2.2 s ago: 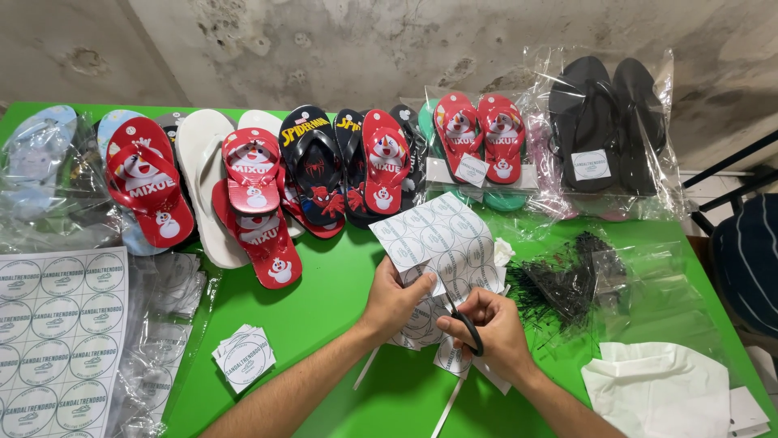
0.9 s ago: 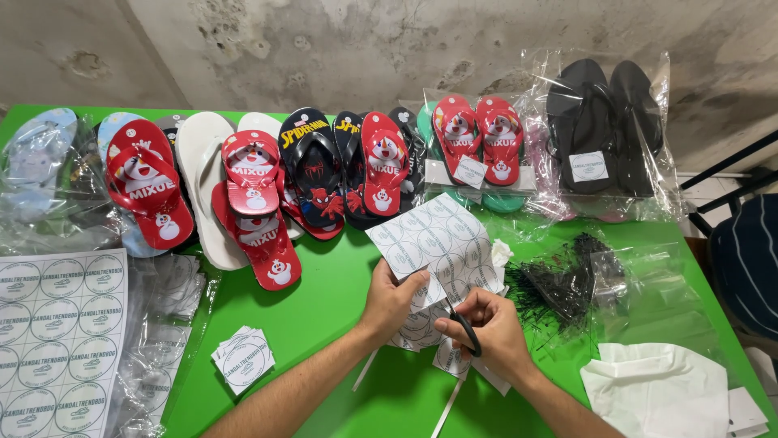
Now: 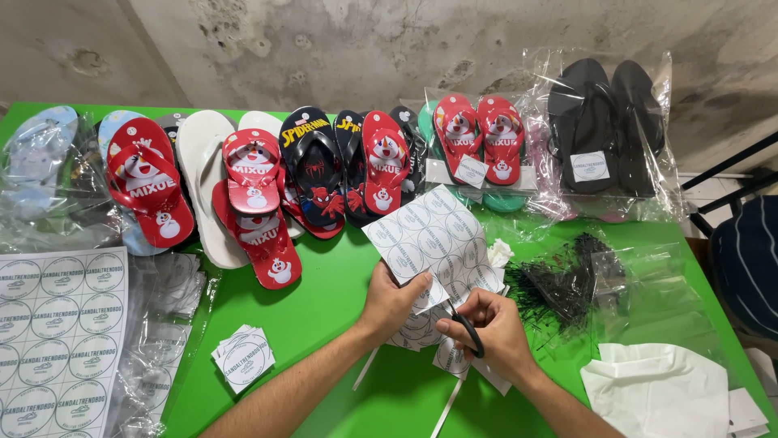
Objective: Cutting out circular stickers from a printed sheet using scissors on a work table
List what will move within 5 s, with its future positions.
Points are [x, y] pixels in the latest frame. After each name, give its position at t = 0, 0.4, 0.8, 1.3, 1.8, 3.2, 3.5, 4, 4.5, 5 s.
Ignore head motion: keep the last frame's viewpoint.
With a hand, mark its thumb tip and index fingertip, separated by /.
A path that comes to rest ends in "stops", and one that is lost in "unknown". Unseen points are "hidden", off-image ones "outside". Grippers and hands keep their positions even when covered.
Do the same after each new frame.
black-handled scissors: [458, 318] [458, 318] [457, 317] [457, 317] [458, 318] [457, 318] [455, 319] [459, 317] [478, 301] [462, 315]
single square-cut sticker: hidden hidden hidden hidden hidden [423, 301] [421, 299] [422, 293] [442, 301] [419, 313]
left hand: [429, 274]/[428, 260] [431, 274]/[431, 260] [433, 276]/[435, 268] [433, 276]/[434, 268] [431, 278]/[431, 276] [407, 263]/[408, 269] [404, 262]/[405, 267] [396, 258]/[399, 264] [437, 277]/[433, 258] [416, 255]/[420, 255]
right hand: [439, 325]/[461, 320] [439, 326]/[460, 321] [438, 326]/[462, 322] [438, 326]/[462, 322] [439, 327]/[462, 323] [438, 328]/[461, 324] [437, 331]/[462, 325] [441, 328]/[463, 321] [453, 309]/[476, 298] [441, 326]/[458, 306]

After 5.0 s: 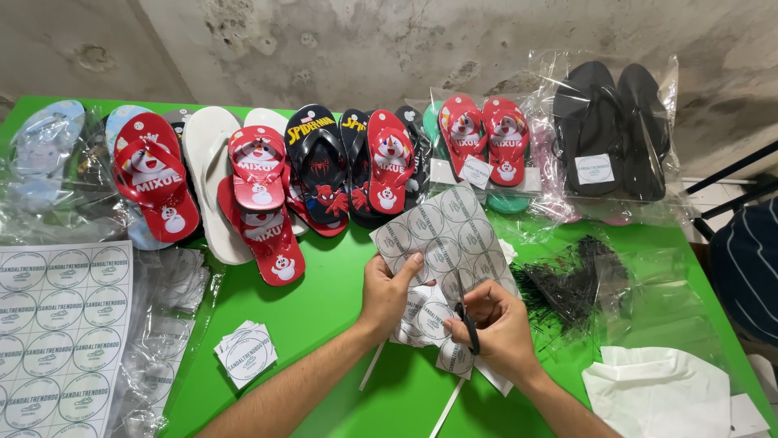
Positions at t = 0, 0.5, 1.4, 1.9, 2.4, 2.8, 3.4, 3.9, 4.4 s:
printed sticker sheet: [442, 241] [447, 234] [427, 221] stops
left hand: [420, 254]/[424, 254] [407, 247]/[417, 262] [428, 259]/[425, 250] [434, 266]/[421, 255] stops
right hand: [444, 326]/[462, 306] [449, 311]/[467, 298] [437, 330]/[460, 323] stops

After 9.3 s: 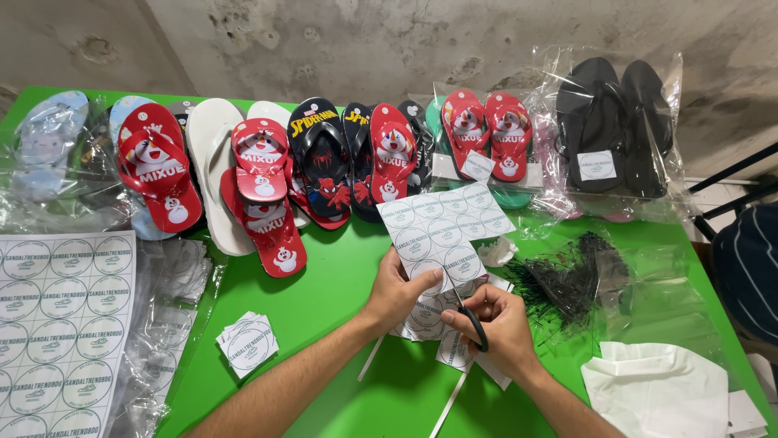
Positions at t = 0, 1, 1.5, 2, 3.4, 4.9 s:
printed sticker sheet: [441, 227] [443, 228] [445, 229] [445, 230] [449, 233] [445, 245]
left hand: [440, 272]/[434, 248] [444, 276]/[436, 250] [445, 277]/[437, 252] [445, 277]/[437, 253] [447, 281]/[440, 256] [425, 264]/[427, 248]

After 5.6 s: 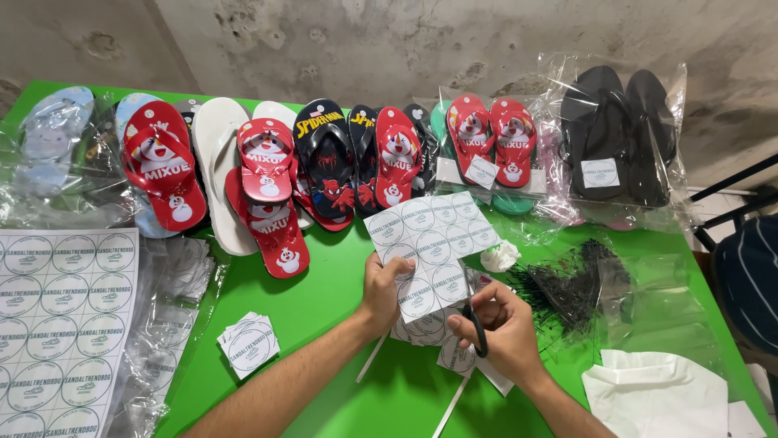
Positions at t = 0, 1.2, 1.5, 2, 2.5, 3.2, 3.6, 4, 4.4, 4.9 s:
black-handled scissors: [472, 313] [513, 279] [498, 292] [521, 285] [495, 296] [462, 315] stops
printed sticker sheet: [430, 243] [462, 233] [444, 240] [456, 228] [403, 208] stops
left hand: [408, 265]/[398, 255] [434, 280]/[432, 281] [436, 281]/[444, 284] [458, 287]/[457, 292] [433, 261]/[443, 281] [429, 265]/[445, 286] [432, 261]/[440, 277] [438, 261]/[437, 280] [439, 262]/[437, 281] [439, 261]/[440, 274]
right hand: [450, 324]/[470, 311] [488, 283]/[511, 276] [474, 293]/[497, 282] [497, 282]/[523, 276] [472, 299]/[486, 292] [445, 325]/[445, 321] [442, 325]/[442, 321] [440, 325]/[441, 316] stops

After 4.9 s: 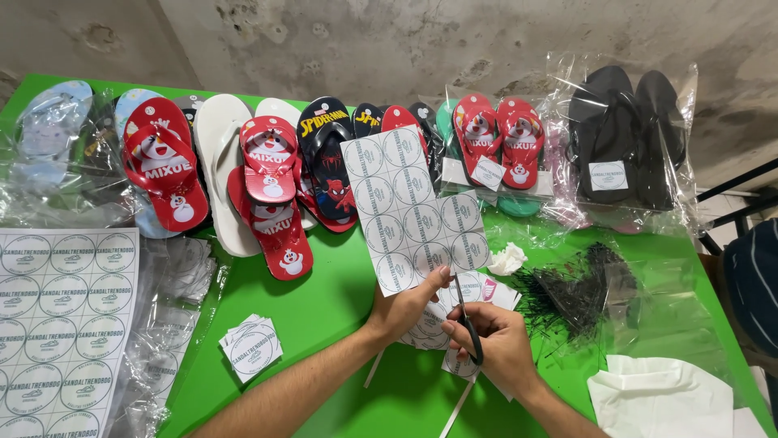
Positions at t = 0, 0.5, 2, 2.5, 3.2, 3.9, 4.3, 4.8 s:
left hand: [445, 266]/[446, 279] [444, 267]/[448, 273] [446, 266]/[443, 253] [446, 266]/[447, 256] [449, 268]/[450, 261] stops

